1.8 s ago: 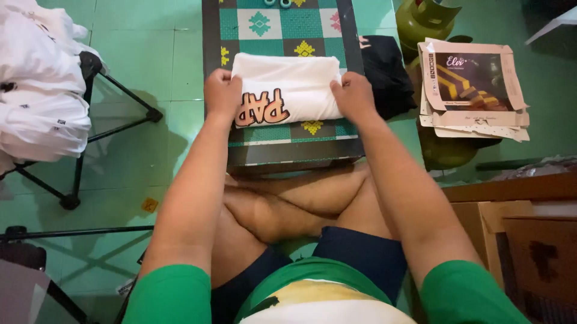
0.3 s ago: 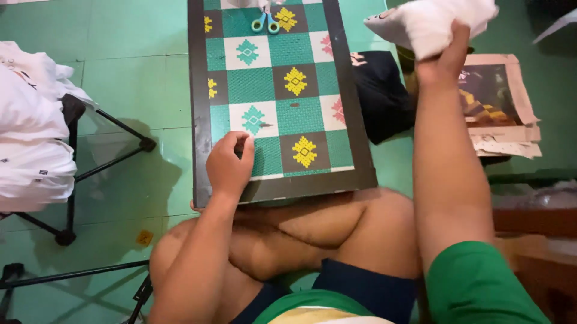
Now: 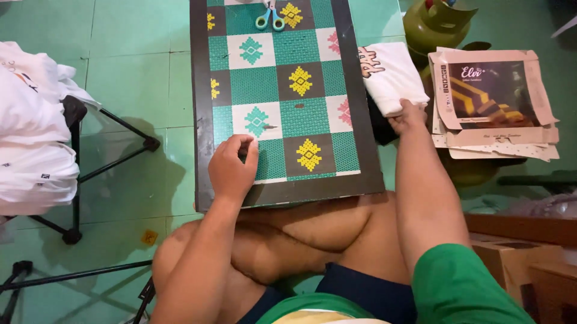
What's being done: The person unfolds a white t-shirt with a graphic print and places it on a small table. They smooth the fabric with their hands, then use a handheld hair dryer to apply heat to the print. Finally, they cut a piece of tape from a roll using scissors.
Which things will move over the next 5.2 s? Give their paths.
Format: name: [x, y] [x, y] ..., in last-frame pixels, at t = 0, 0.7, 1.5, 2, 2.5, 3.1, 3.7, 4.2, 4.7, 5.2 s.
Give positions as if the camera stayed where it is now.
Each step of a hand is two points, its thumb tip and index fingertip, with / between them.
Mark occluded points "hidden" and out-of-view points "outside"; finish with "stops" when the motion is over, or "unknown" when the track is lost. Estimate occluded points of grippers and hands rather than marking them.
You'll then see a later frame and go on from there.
folded white t-shirt: [393, 77] [396, 82] [396, 106] stops
white t-shirt with Papuan portraits print: [18, 86] [18, 86] [18, 86] hidden hidden [209, 188] [299, 228] [324, 225] [298, 169] [293, 148]
left hand: [254, 143]/[254, 143] [259, 147]/[256, 142] [95, 159]/[81, 150] unknown
right hand: [404, 95]/[415, 100] [405, 98]/[428, 104] [300, 172]/[307, 156] [305, 173]/[310, 164] [307, 168]/[311, 160] [273, 252]/[262, 228] [392, 295]/[372, 289] [474, 194]/[472, 190] [345, 137]/[347, 126] [384, 75]/[385, 80]

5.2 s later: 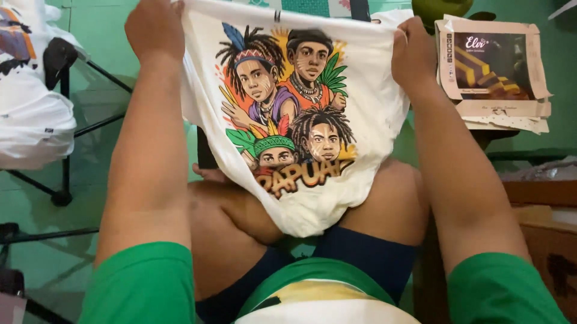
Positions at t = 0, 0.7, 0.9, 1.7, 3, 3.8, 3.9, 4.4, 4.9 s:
white t-shirt with Papuan portraits print: [293, 112] [294, 103] [295, 103] [296, 114] [294, 108] [288, 109] [288, 112] [288, 100] [290, 102]
left hand: [177, 2]/[170, 13] outside outside [253, 181]/[244, 185] [179, 175]/[179, 171] [174, 175]/[174, 171] [178, 172]/[178, 162] [190, 180]/[193, 175] [199, 187]/[201, 175]
right hand: [401, 30]/[401, 37] [396, 15]/[390, 12] [395, 12]/[385, 5] [377, 151]/[387, 157] [392, 170]/[391, 164] [390, 157]/[381, 150] [389, 168]/[380, 158] [381, 150]/[391, 147] [391, 134]/[391, 128]

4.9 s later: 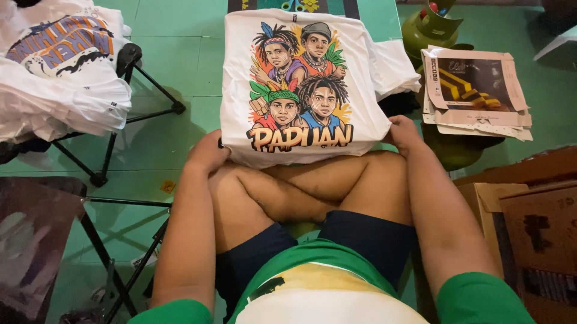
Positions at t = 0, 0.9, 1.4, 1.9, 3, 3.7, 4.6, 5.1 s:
left hand: [227, 148]/[228, 143] [230, 107]/[228, 99] [272, 48]/[267, 43] [268, 24]/[257, 8] stops
right hand: [384, 125]/[383, 123] [385, 78]/[387, 78] [335, 40]/[336, 42] [328, 22]/[337, 7] stops

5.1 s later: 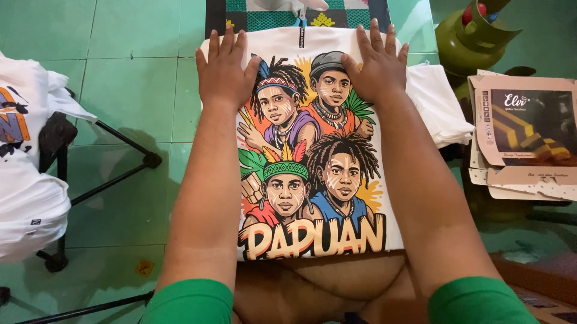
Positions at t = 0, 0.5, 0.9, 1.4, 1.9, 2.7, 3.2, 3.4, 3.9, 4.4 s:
right hand: [344, 54]/[360, 26] [344, 55]/[360, 26] [345, 55]/[360, 27] [344, 55]/[360, 26] [344, 55]/[361, 26] [313, 114]/[308, 88] [338, 166]/[352, 129] [345, 165]/[361, 130] stops

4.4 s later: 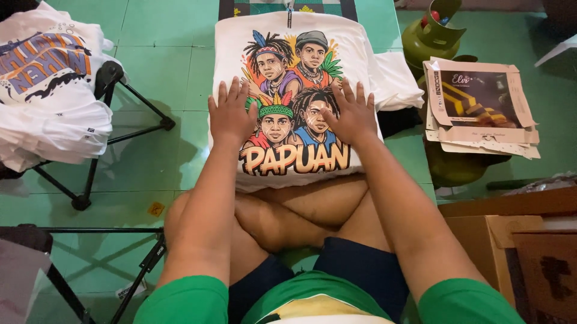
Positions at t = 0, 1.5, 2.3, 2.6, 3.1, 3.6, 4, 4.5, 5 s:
white lint roller: hidden outside [282, 41] [298, 138] [278, 121] [340, 118] [341, 117] [271, 132] [332, 122]
left hand: [255, 103]/[247, 85] outside [234, 36]/[221, 17] [265, 107]/[261, 100] [250, 129]/[249, 114] [252, 132]/[248, 114] [253, 134]/[248, 115] [245, 132]/[241, 116] [247, 132]/[242, 115]
right hand: [321, 108]/[334, 86] [324, 104]/[335, 78] [325, 102]/[334, 79] [306, 127]/[310, 118] [294, 104]/[291, 122] [357, 103]/[351, 120] [357, 102]/[353, 114] [280, 113]/[282, 129] [350, 109]/[347, 123]

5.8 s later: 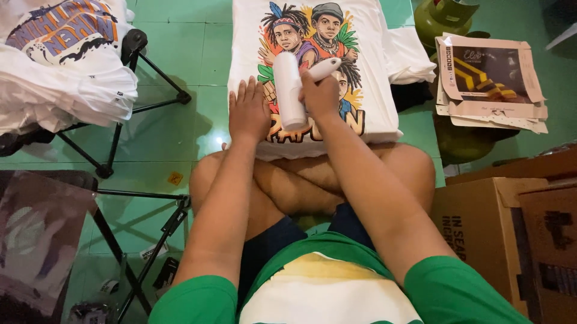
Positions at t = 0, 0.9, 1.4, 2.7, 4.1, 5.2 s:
white lint roller: [293, 88] [356, 84] [292, 82] [348, 69] [355, 70] [300, 67]
right hand: [305, 70]/[304, 86] [373, 68]/[369, 78] [302, 64]/[301, 81] [355, 55]/[361, 63] [372, 53]/[372, 62] [305, 48]/[306, 63]

